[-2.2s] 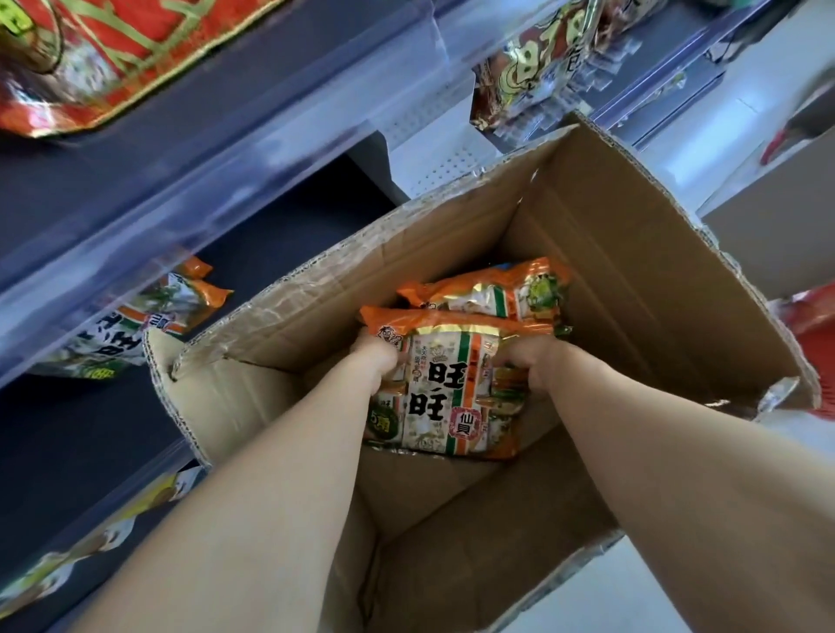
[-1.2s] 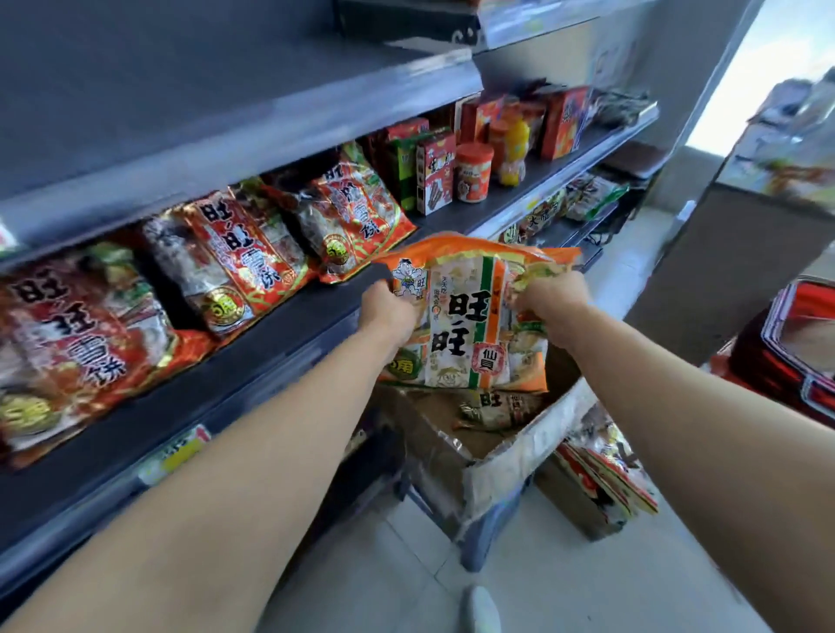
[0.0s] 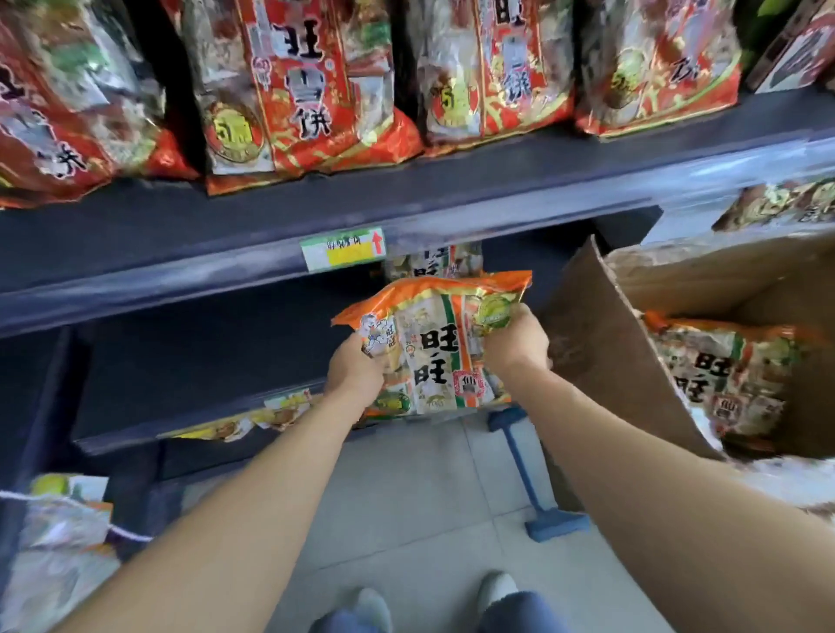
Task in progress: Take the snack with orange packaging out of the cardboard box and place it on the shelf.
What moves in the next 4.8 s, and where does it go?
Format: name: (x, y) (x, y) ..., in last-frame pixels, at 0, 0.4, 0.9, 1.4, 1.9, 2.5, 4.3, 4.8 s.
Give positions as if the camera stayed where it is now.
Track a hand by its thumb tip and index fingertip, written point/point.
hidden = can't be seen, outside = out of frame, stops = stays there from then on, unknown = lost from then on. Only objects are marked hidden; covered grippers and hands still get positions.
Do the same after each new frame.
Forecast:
orange rice cracker bag: (433, 346) (431, 283) (442, 274) (439, 262) (439, 269) (447, 269) stops
orange rice cracker bag: (715, 378) hidden hidden hidden hidden hidden (702, 371) (740, 363)
left hand: (379, 357)/(380, 342) (385, 288)/(390, 287) (409, 293)/(402, 284) (411, 284)/(396, 272) (400, 295)/(385, 291) (446, 307)/(455, 302) unknown
right hand: (504, 335)/(496, 322) (475, 278)/(478, 263) (474, 286)/(497, 273) (460, 282)/(494, 265) (457, 298)/(477, 276) (469, 310)/(475, 294) (743, 376)/(746, 378) (807, 373)/(801, 380)

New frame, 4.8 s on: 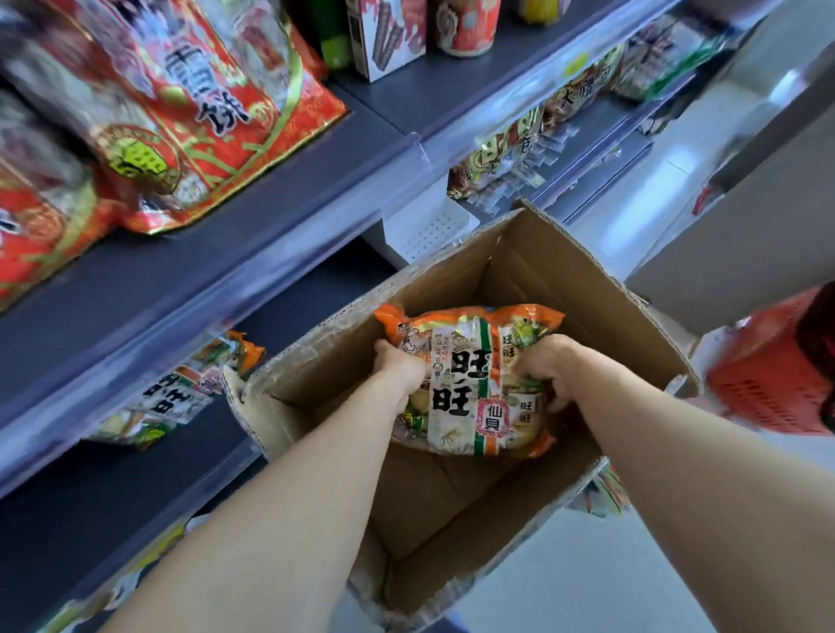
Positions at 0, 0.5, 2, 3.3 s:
orange rice cracker bag: (467, 378) (487, 369) (127, 551) (180, 399)
right hand: (517, 371)/(524, 366) (609, 394)/(601, 366) (188, 504)/(189, 482) (218, 395)/(252, 356)

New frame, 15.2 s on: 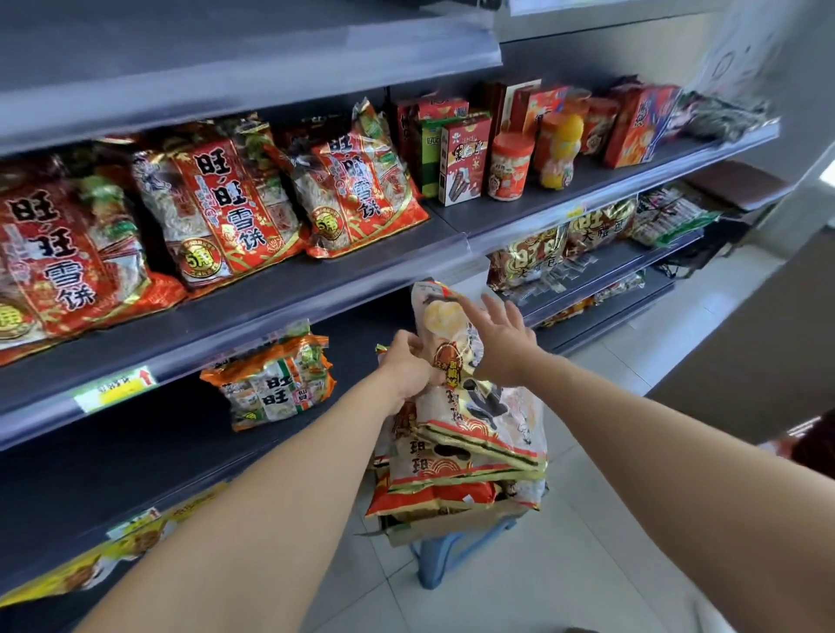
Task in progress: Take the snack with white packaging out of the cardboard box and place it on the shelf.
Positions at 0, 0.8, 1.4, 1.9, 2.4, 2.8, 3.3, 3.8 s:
white rice cracker bag: (470, 372) (396, 212) outside outside outside outside outside outside
left hand: (445, 379)/(427, 347) (338, 58)/outside outside outside outside outside outside outside
right hand: (484, 364)/(460, 291) (409, 169)/(424, 154) unknown

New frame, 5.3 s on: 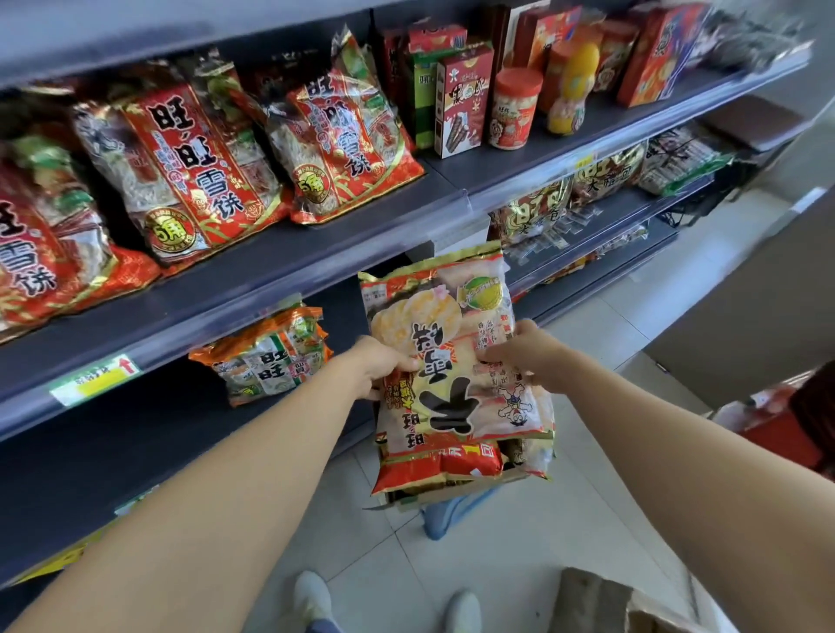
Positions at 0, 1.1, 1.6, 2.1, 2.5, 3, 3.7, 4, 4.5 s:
white rice cracker bag: (450, 359) hidden outside outside outside outside hidden hidden hidden

